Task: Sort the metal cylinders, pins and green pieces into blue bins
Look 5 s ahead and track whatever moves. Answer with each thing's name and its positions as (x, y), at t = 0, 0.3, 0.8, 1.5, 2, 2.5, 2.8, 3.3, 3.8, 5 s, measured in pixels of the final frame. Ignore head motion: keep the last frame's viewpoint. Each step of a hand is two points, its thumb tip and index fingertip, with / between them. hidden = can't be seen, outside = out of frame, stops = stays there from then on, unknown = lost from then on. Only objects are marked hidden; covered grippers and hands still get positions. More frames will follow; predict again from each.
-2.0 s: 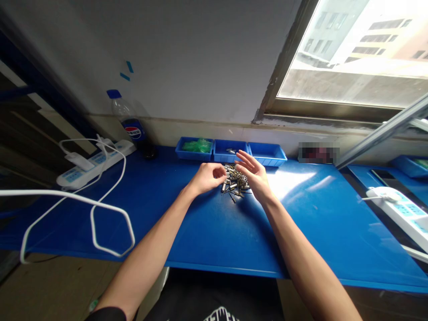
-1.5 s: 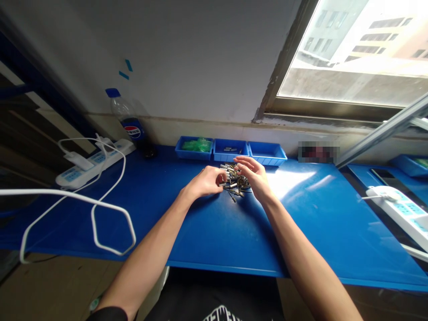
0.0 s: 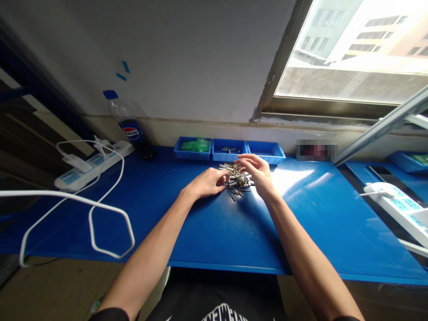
thin metal pin: hidden (229, 172) (238, 172) hidden hidden hidden hidden hidden hidden hidden
thin metal pin: (231, 196) (231, 196) (231, 196) (231, 196) (231, 196) (231, 196) (231, 196) (234, 184) (236, 173) hidden
left hand: (224, 187)/(228, 185) (230, 177)/(233, 171) (236, 174)/(236, 168) (225, 186)/(232, 183) (232, 174)/(234, 166) (235, 174)/(235, 166) (235, 193)/(240, 186) (232, 188)/(240, 185) (235, 174)/(235, 166) (232, 186)/(238, 185)
right hand: (240, 159)/(238, 157) (243, 162)/(240, 160) (240, 174)/(237, 173) (252, 162)/(252, 157) (250, 164)/(249, 161) (242, 174)/(240, 171) (255, 160)/(256, 151) (254, 162)/(253, 155) (243, 172)/(240, 169) (254, 160)/(253, 157)

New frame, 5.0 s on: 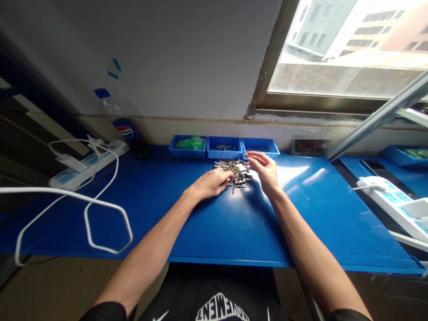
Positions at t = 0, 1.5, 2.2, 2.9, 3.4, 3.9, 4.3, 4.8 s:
left hand: (227, 183)/(233, 182) (233, 189)/(233, 191) (230, 175)/(232, 166) (232, 177)/(232, 174) (232, 184)/(239, 182) (231, 172)/(234, 168) (230, 170)/(233, 163) (232, 180)/(236, 178)
right hand: (248, 157)/(248, 154) (247, 158)/(248, 152) (241, 163)/(239, 162) (239, 165)/(238, 165) (248, 158)/(247, 153) (245, 161)/(243, 159) (238, 167)/(235, 166) (253, 155)/(252, 148)

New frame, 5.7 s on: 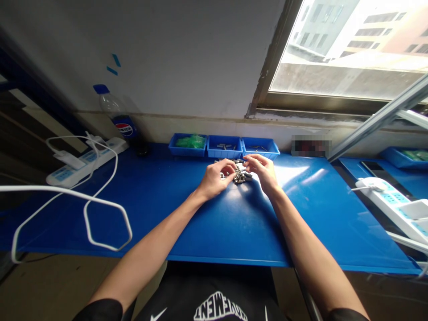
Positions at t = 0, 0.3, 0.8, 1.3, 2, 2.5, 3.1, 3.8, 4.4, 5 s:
thin metal pin: hidden hidden hidden hidden (231, 168) (244, 160) hidden hidden hidden hidden
left hand: (235, 174)/(236, 170) (235, 171)/(232, 166) (232, 179)/(235, 176) (229, 178)/(235, 171) (229, 171)/(233, 164) (230, 178)/(232, 168) (223, 175)/(231, 172) (231, 166)/(226, 161) (232, 178)/(233, 174) (227, 173)/(233, 171)
right hand: (247, 157)/(244, 159) (238, 167)/(237, 167) (247, 159)/(249, 148) (245, 159)/(245, 152) (235, 169)/(234, 168) (244, 160)/(244, 157) (246, 159)/(246, 156) (238, 164)/(236, 162) (247, 157)/(248, 153) (247, 158)/(247, 155)

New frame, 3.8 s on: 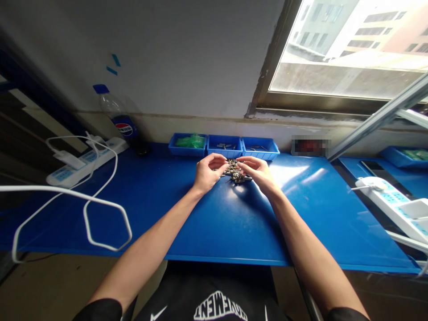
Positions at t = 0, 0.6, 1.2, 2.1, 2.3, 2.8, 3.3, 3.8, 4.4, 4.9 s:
left hand: (231, 166)/(226, 161) (232, 178)/(233, 173) (227, 172)/(233, 170) (236, 181)/(246, 179) (235, 181)/(241, 184) (230, 175)/(234, 176) (232, 181)/(239, 175) (230, 171)/(233, 171) (232, 171)/(232, 171) (231, 181)/(232, 183)
right hand: (238, 164)/(236, 161) (247, 157)/(248, 153) (247, 158)/(247, 155) (246, 158)/(247, 150) (246, 158)/(245, 156) (246, 159)/(245, 157) (245, 160)/(244, 158) (243, 161)/(242, 160) (241, 161)/(240, 159) (245, 159)/(244, 155)

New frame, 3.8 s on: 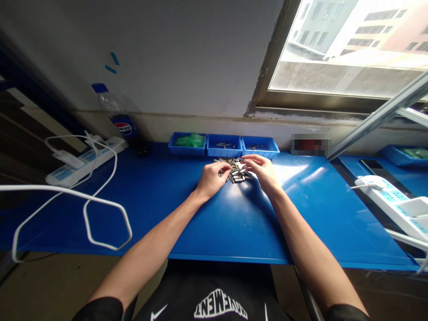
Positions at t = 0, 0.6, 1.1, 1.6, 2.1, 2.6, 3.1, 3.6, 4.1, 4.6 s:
thin metal pin: hidden hidden hidden hidden hidden hidden (229, 165) (233, 166) (246, 157) hidden
left hand: (230, 170)/(233, 170) (232, 170)/(232, 170) (231, 180)/(232, 182) (230, 169)/(231, 164) (230, 170)/(233, 164) (227, 177)/(231, 176) (229, 169)/(232, 160) (231, 173)/(231, 167) (227, 176)/(233, 173) (229, 163)/(229, 161)
right hand: (243, 160)/(242, 159) (241, 160)/(240, 158) (244, 158)/(244, 154) (244, 158)/(243, 156) (236, 167)/(234, 167) (246, 156)/(246, 150) (243, 159)/(242, 158) (236, 166)/(236, 167) (247, 156)/(246, 153) (247, 157)/(246, 155)

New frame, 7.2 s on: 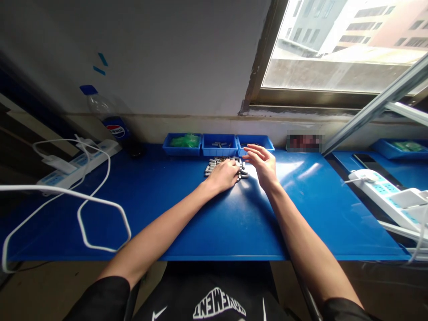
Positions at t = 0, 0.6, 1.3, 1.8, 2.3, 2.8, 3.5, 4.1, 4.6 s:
thin metal pin: hidden hidden hidden hidden hidden hidden hidden (226, 163) (234, 159)
left hand: (238, 175)/(240, 177) (230, 168)/(232, 167) (233, 159)/(231, 156) (229, 171)/(232, 168) (228, 170)/(233, 170) (236, 162)/(235, 157) (229, 171)/(233, 170) (222, 165)/(230, 165) (234, 163)/(237, 155)
right hand: (248, 151)/(248, 146) (248, 153)/(248, 150) (240, 156)/(238, 154) (242, 156)/(244, 146) (242, 155)/(242, 150) (237, 159)/(236, 159) (244, 154)/(244, 148) (244, 153)/(242, 151) (235, 161)/(234, 160)

